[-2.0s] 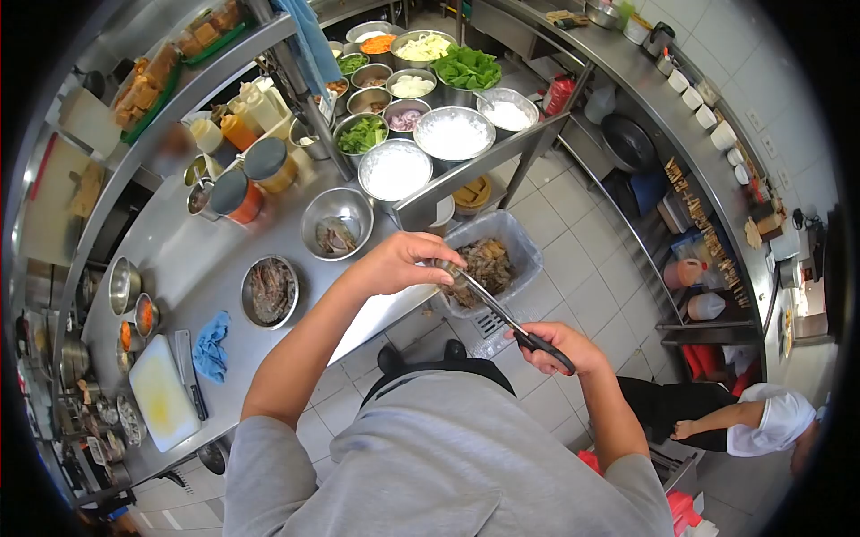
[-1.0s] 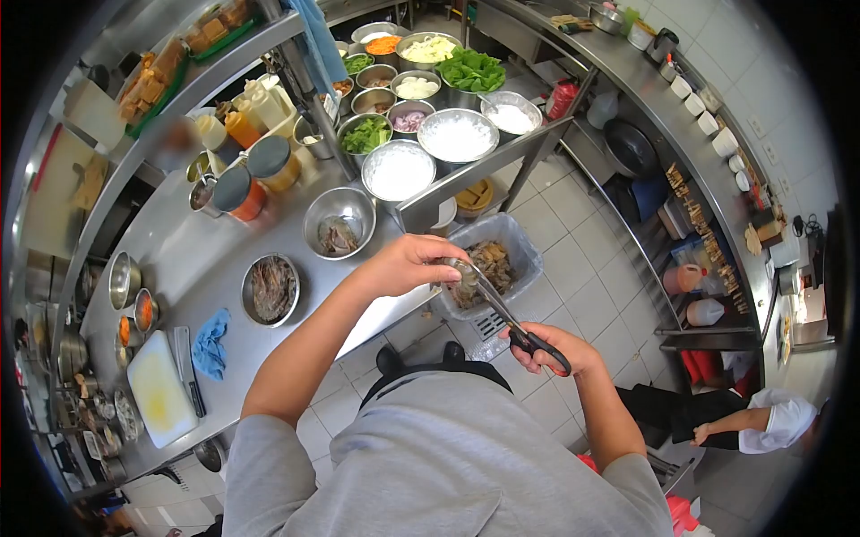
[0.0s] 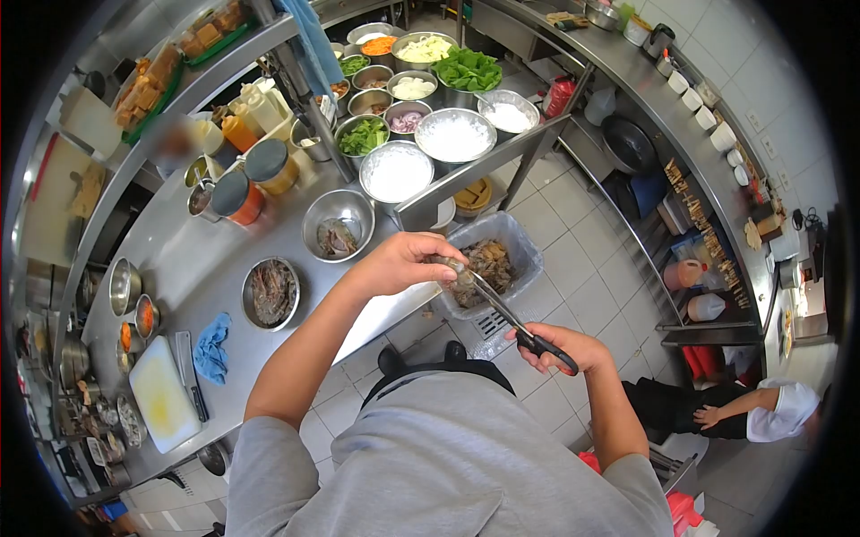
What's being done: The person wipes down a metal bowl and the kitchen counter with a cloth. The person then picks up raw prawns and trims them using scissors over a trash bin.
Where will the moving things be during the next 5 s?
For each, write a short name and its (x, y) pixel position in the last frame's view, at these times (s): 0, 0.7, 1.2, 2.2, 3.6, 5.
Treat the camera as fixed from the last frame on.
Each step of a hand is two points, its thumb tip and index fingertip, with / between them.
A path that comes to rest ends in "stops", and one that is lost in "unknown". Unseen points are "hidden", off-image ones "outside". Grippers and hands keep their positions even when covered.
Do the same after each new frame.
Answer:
left hand: (453, 278)/(463, 265) (459, 298)/(466, 283) (455, 295)/(464, 280) (449, 285)/(458, 272) (459, 297)/(468, 280) (455, 285)/(465, 274)

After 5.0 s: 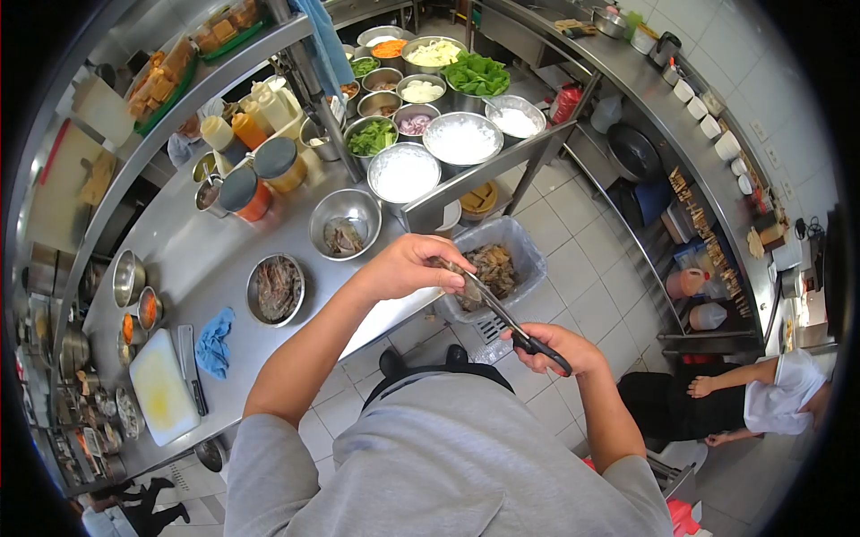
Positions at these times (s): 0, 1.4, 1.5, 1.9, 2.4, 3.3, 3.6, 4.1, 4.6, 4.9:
black-handled kitchen scissors: (516, 329) (516, 330) (517, 330) (509, 284) (475, 278) (481, 284) (480, 286) (468, 290) (557, 275) (578, 281)
raw prawn: (450, 268) (443, 274) (442, 275) (440, 265) (379, 258) hidden hidden hidden hidden hidden
raw prawn: hidden hidden hidden hidden hidden hidden (265, 289) (274, 252) (465, 225) (514, 230)
left hand: (460, 282)/(470, 272) (451, 291)/(451, 278) (451, 291)/(451, 276) (443, 271)/(445, 267) (354, 242)/(361, 238) (273, 294)/(257, 295) (269, 298)/(256, 291) (277, 267)/(274, 250) (464, 237)/(459, 221) (512, 242)/(504, 222)
right hand: (525, 367)/(503, 336) (522, 364)/(509, 339) (522, 363)/(509, 338) (492, 316)/(493, 282) (457, 307)/(463, 280) (463, 311)/(470, 288) (464, 315)/(469, 290) (474, 329)/(476, 283) (573, 310)/(577, 271) (593, 313)/(598, 280)

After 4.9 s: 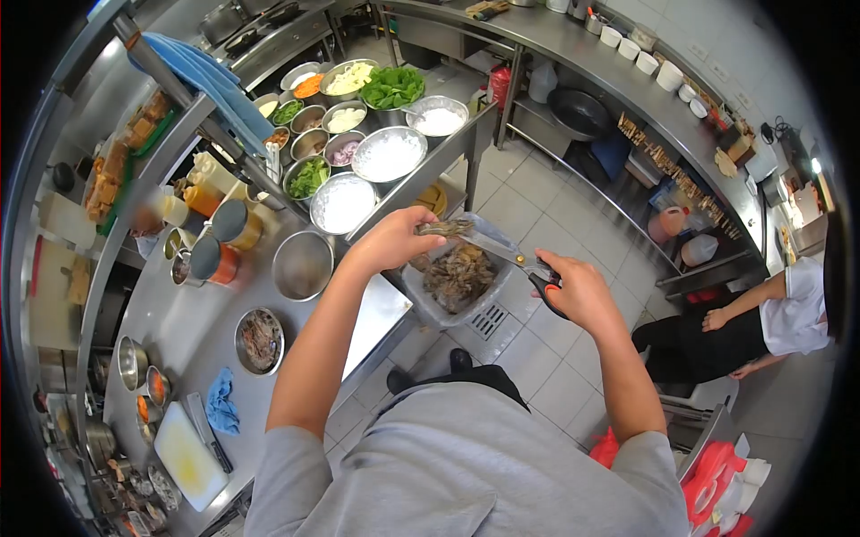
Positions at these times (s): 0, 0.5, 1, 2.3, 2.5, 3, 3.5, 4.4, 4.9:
black-handled kitchen scissors: (521, 260) (515, 260) (505, 264) (491, 305) (472, 304) (467, 306) (466, 313) stops
raw prawn: (442, 230) (450, 232) (423, 246) (422, 278) (416, 273) (413, 274) (423, 282) stops
left hand: (442, 242)/(433, 225) (449, 241)/(440, 226) (424, 259)/(425, 242) (423, 274)/(423, 271) (414, 267)/(413, 261) (413, 268)/(412, 262) (426, 274)/(421, 269) stops
right hand: (545, 288)/(542, 254) (531, 282)/(530, 259) (510, 300)/(515, 262) (486, 332)/(492, 303) (477, 338)/(483, 298) (472, 337)/(479, 298) (465, 342)/(475, 310) (470, 347)/(484, 310) (469, 344)/(482, 317)

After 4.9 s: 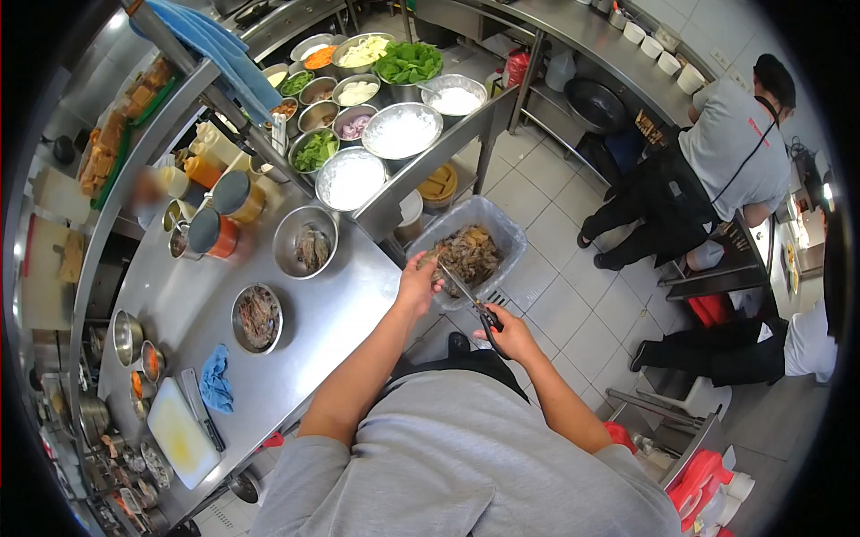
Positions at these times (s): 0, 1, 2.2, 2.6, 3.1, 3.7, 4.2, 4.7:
raw prawn: (430, 264) (410, 261) (387, 273) (387, 281) (386, 269) (387, 272) (392, 284) (391, 287)
left hand: (435, 258)/(429, 252) (410, 268)/(408, 258) (392, 285)/(401, 270) (395, 296)/(404, 276) (385, 282)/(394, 262) (384, 280)/(393, 263) (399, 295)/(409, 278) (397, 303)/(408, 282)
right hand: (474, 334)/(488, 306) (495, 327)/(500, 284) (508, 336)/(474, 323) (512, 346)/(473, 330) (496, 351)/(467, 321) (500, 358)/(466, 326) (493, 356)/(464, 330) (493, 355)/(471, 326)

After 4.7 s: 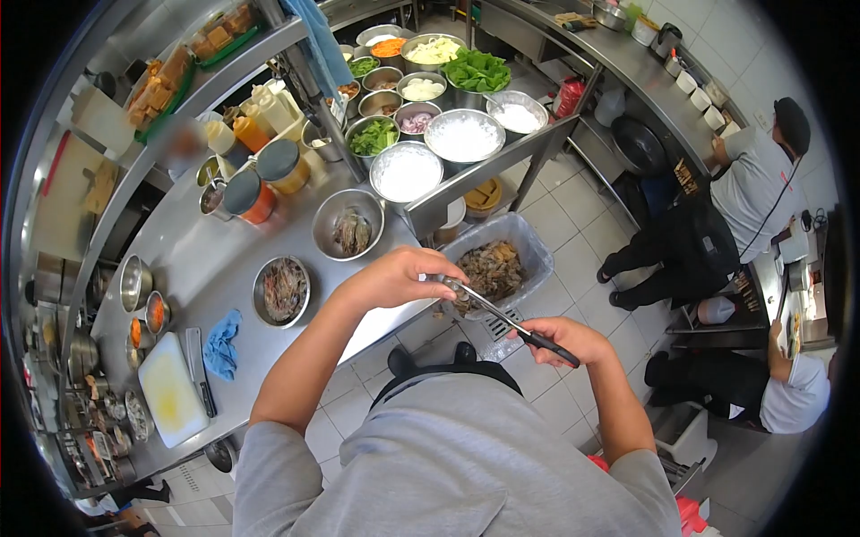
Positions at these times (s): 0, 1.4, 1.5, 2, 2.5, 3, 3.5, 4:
left hand: (452, 299)/(465, 281) (451, 294)/(458, 275) (452, 294)/(459, 276) (448, 285)/(457, 268) (455, 282)/(465, 269) (455, 289)/(466, 273) stops

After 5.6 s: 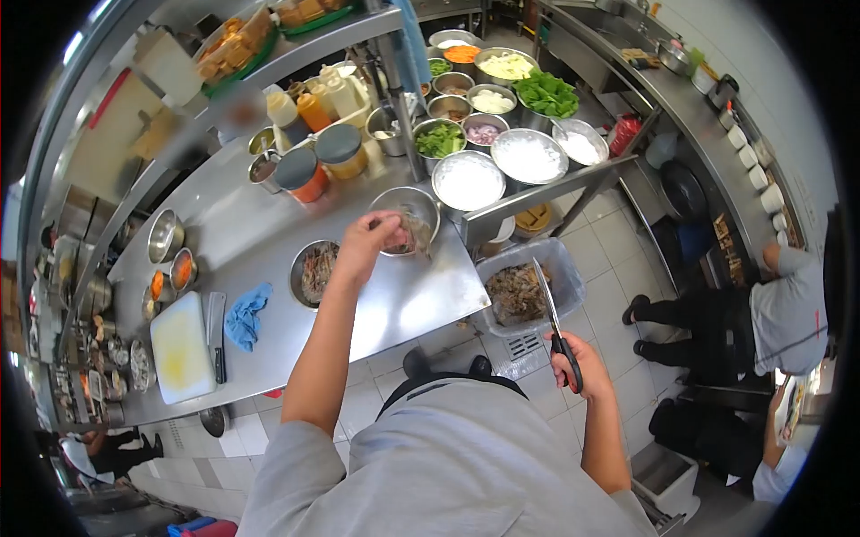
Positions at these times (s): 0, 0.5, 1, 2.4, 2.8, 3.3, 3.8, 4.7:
black-handled kitchen scissors: (556, 329) (545, 329) (528, 324) (515, 324) (576, 298) (633, 301) (629, 310) (583, 318)
raw prawn: (415, 234) (391, 222) hidden hidden hidden hidden hidden hidden
raw prawn: hidden hidden hidden (301, 236) (483, 212) (596, 234) (568, 237) (541, 278)
left hand: (395, 219)/(399, 216) (315, 224)/(313, 218) (306, 287)/(300, 282) (300, 250)/(296, 236) (479, 227)/(478, 209) (591, 243)/(587, 220) (560, 246)/(562, 231) (543, 292)/(549, 277)
right hand: (552, 360)/(547, 339) (540, 356)/(533, 336) (525, 352)/(519, 332) (512, 357)/(518, 320) (568, 340)/(589, 296) (631, 328)/(646, 306) (620, 341)/(636, 313) (573, 352)/(590, 319)

